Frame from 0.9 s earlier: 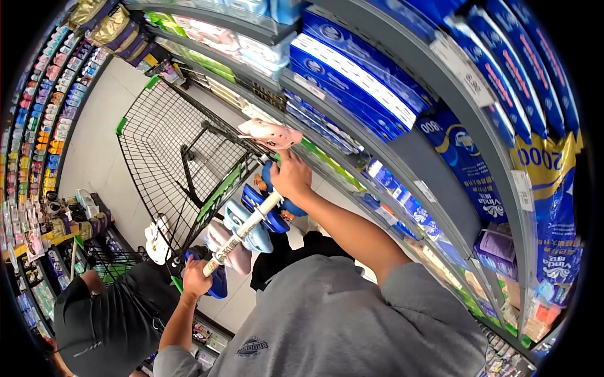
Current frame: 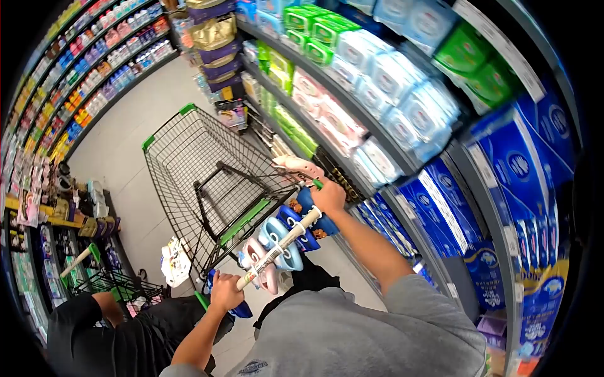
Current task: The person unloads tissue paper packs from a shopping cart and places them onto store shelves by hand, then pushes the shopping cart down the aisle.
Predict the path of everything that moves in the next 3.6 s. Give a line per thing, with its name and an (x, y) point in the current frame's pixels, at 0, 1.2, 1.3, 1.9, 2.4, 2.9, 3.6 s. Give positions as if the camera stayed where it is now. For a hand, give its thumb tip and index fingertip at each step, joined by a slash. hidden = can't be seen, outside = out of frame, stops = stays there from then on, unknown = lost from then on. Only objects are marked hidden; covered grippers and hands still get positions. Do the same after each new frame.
black wire shopping cart with green trim: (219, 187) (134, 105) (128, 103) (114, 86) (102, 81) (56, 135) (23, 212)
left hand: (238, 290)/(240, 283) (124, 170)/(123, 167) (116, 164)/(116, 162) (96, 135)/(97, 134) (94, 114)/(95, 114) (53, 166)/(54, 164) (26, 243)/(26, 240)
right hand: (314, 186)/(319, 184) (181, 101)/(192, 101) (172, 99)/(183, 98) (145, 83)/(153, 83) (138, 66)/(142, 66) (78, 112)/(82, 111) (35, 188)/(38, 187)

